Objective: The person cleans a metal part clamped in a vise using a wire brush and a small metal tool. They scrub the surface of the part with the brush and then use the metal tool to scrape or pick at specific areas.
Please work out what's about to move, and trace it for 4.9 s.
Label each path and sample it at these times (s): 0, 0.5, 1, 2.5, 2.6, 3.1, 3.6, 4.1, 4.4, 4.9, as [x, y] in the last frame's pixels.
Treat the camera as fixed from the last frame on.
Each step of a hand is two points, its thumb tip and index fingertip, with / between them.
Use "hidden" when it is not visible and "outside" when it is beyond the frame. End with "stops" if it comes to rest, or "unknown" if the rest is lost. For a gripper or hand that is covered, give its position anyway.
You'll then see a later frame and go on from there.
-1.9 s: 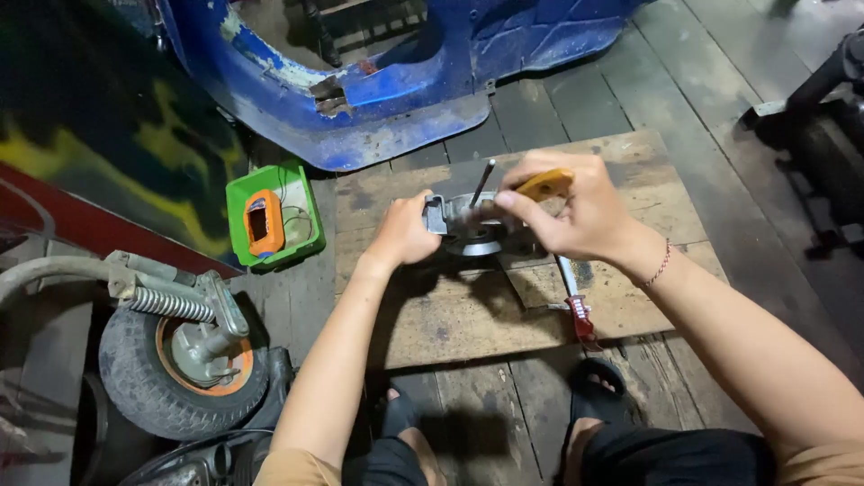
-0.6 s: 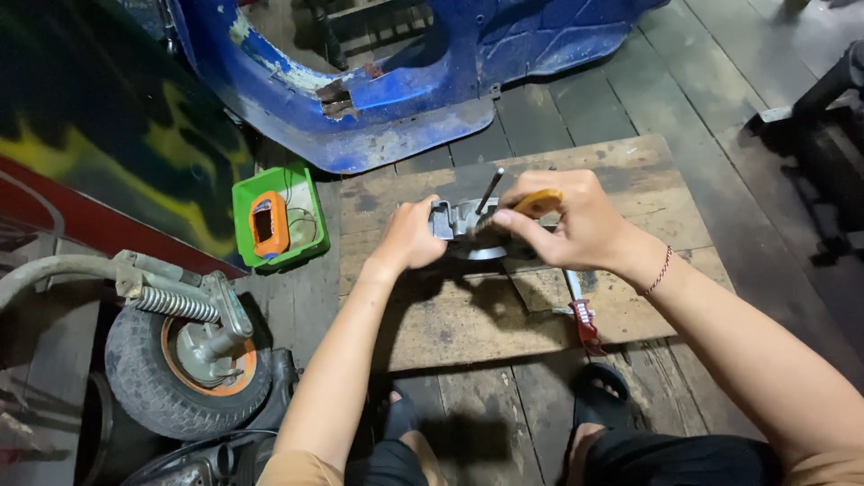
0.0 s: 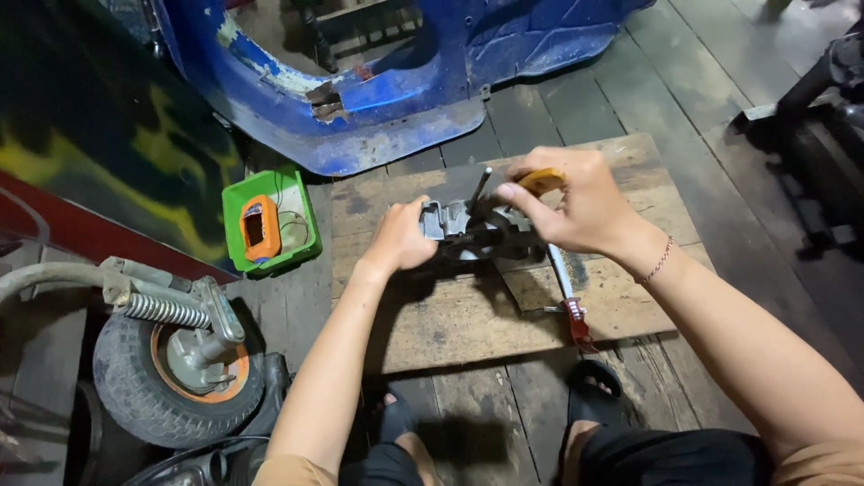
yellow-handled brush: [524, 190] [518, 201] [521, 195] [564, 180] [553, 175] [557, 176] [558, 180] [578, 159] [585, 142] [591, 141]
right hand: [503, 191]/[501, 187] [500, 198]/[513, 206] [508, 191]/[520, 198] [566, 154]/[562, 175] [560, 148]/[559, 158] [564, 142]/[563, 156] [560, 145]/[561, 174] [566, 134]/[567, 154] [577, 121]/[572, 131] [583, 118]/[575, 129]

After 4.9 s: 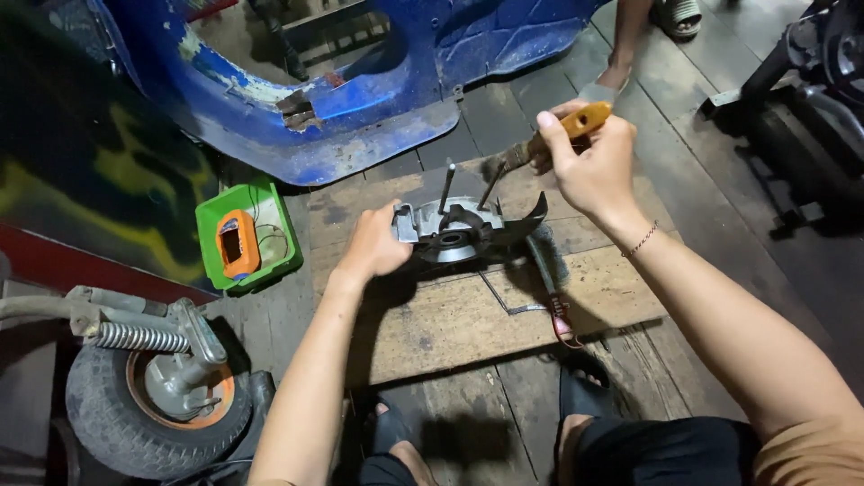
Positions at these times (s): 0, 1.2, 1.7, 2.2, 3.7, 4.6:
yellow-handled brush: [543, 142] [576, 251] stops
left hand: [403, 244]/[403, 234] [403, 243]/[417, 194] [402, 246]/[409, 195] [400, 244]/[407, 195] [407, 252]/[415, 206] [404, 250]/[413, 204]
right hand: [547, 115]/[540, 127] [545, 246]/[555, 243] [448, 268]/[433, 210] [445, 286]/[432, 216] [445, 288]/[435, 212] [470, 274]/[472, 202]

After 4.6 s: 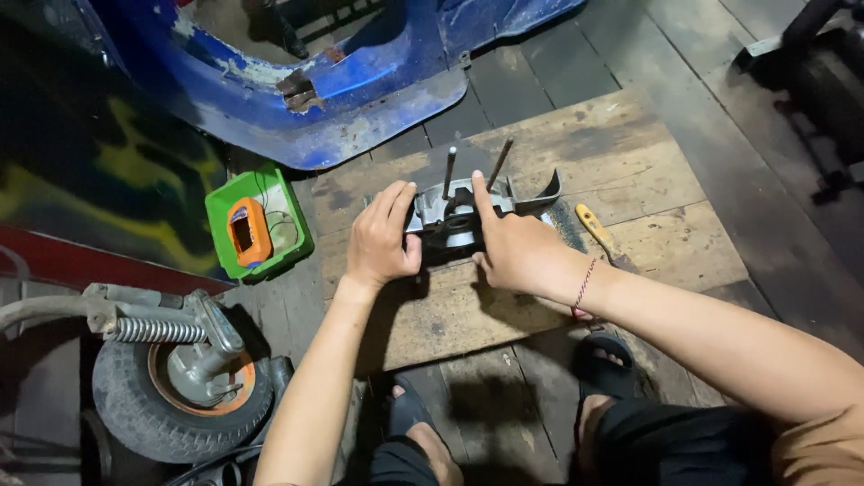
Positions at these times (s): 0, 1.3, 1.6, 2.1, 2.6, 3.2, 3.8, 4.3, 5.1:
small metal scraper blade: [544, 292] [544, 292] [544, 292] [544, 292] [544, 292] [544, 292] [508, 286] [479, 281] [455, 219]
left hand: [408, 236]/[414, 187] [406, 231]/[411, 182] [405, 228]/[409, 179] [406, 229]/[411, 180] [407, 232]/[411, 181] [408, 231]/[411, 182] [408, 230]/[412, 181] [419, 240]/[434, 194] [441, 236]/[423, 192]
right hand: [477, 261]/[477, 182] [496, 270]/[507, 183] [509, 306]/[506, 232] [494, 295]/[500, 217] [432, 275]/[433, 197] [470, 276]/[439, 228] [550, 292]/[546, 281] [487, 292]/[492, 280] [476, 238]/[473, 232]

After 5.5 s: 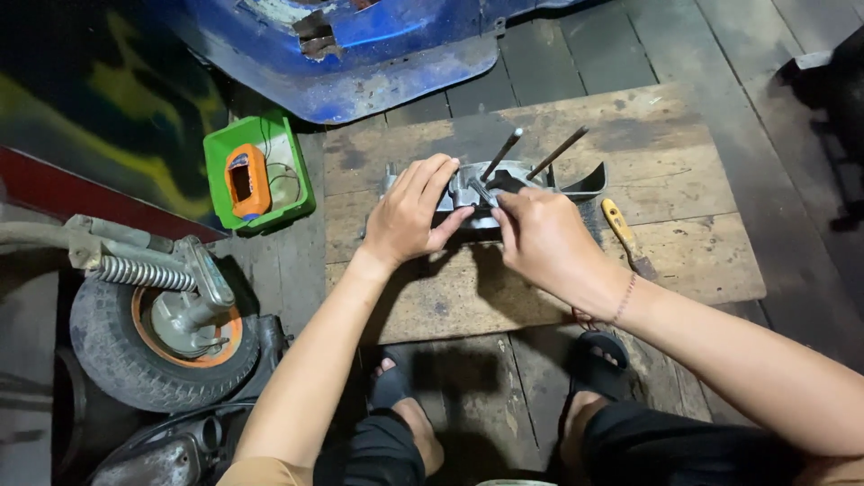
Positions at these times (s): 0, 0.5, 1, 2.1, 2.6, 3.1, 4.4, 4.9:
right hand: [499, 216]/[495, 211] [495, 209]/[493, 207] [496, 205]/[499, 212] [511, 211]/[514, 221] [508, 209]/[499, 200] [516, 229]/[510, 214] [509, 212]/[504, 197] [508, 217]/[506, 197]

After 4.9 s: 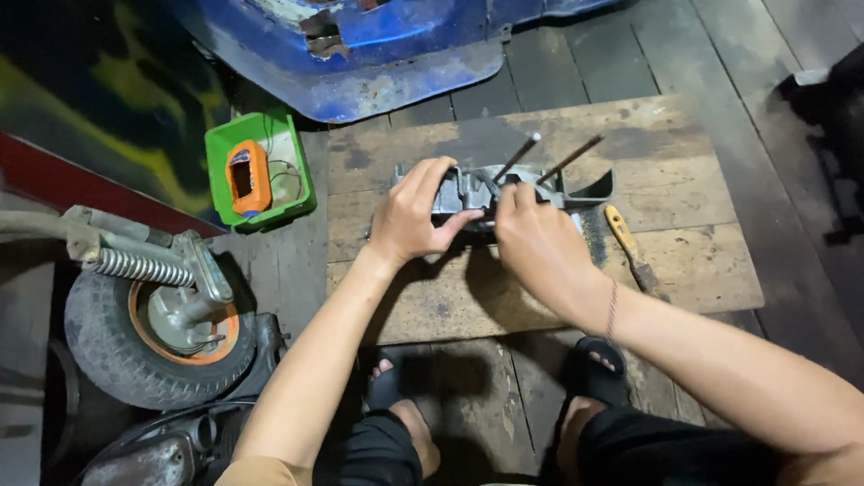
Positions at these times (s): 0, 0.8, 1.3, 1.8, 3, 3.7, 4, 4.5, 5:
grey metal engine casing with two studs: [489, 201] [491, 200] [495, 199] [491, 197] [494, 196] [493, 196] [505, 196] stops
small metal scraper blade: [489, 185] [493, 202] [493, 191] [487, 178] [491, 182] [520, 183] [552, 208] stops
left hand: [480, 212]/[455, 162] [481, 210]/[455, 161] [479, 208]/[455, 159] [479, 206]/[455, 158] [478, 207]/[455, 158] [480, 207]/[463, 153] [482, 203]/[494, 167] [485, 209]/[494, 175] [482, 208]/[494, 168]
right hand: [518, 222]/[516, 202] [521, 237]/[518, 221] [524, 229]/[517, 207] [521, 215]/[511, 192] [523, 215]/[516, 201] [558, 212]/[552, 215] [587, 223]/[593, 231] [580, 222]/[584, 225] [577, 229]/[579, 226]

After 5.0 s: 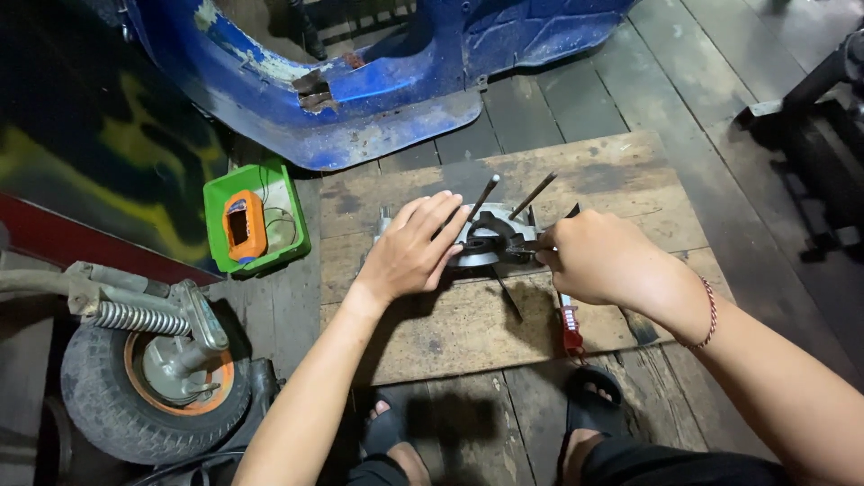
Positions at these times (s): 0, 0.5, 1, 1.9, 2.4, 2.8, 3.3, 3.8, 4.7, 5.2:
small metal scraper blade: [527, 247] [519, 246] [507, 237] [495, 233] [474, 249] [472, 247] [470, 262] [474, 256] [494, 272] [528, 273]
left hand: [460, 247]/[469, 211] [459, 241]/[462, 214] [458, 242]/[465, 208] [462, 246]/[457, 204] [463, 259]/[446, 212] [465, 265]/[449, 218] [463, 264]/[447, 218] [461, 258]/[445, 212] [466, 268]/[449, 219] [469, 267]/[478, 234]
right hand: [551, 262]/[554, 259] [548, 262]/[554, 265] [531, 249]/[526, 252] [515, 260]/[508, 257] [483, 266]/[490, 283] [479, 264]/[477, 290] [486, 281]/[482, 302] [483, 270]/[479, 293] [516, 284]/[514, 308] [551, 279]/[561, 293]

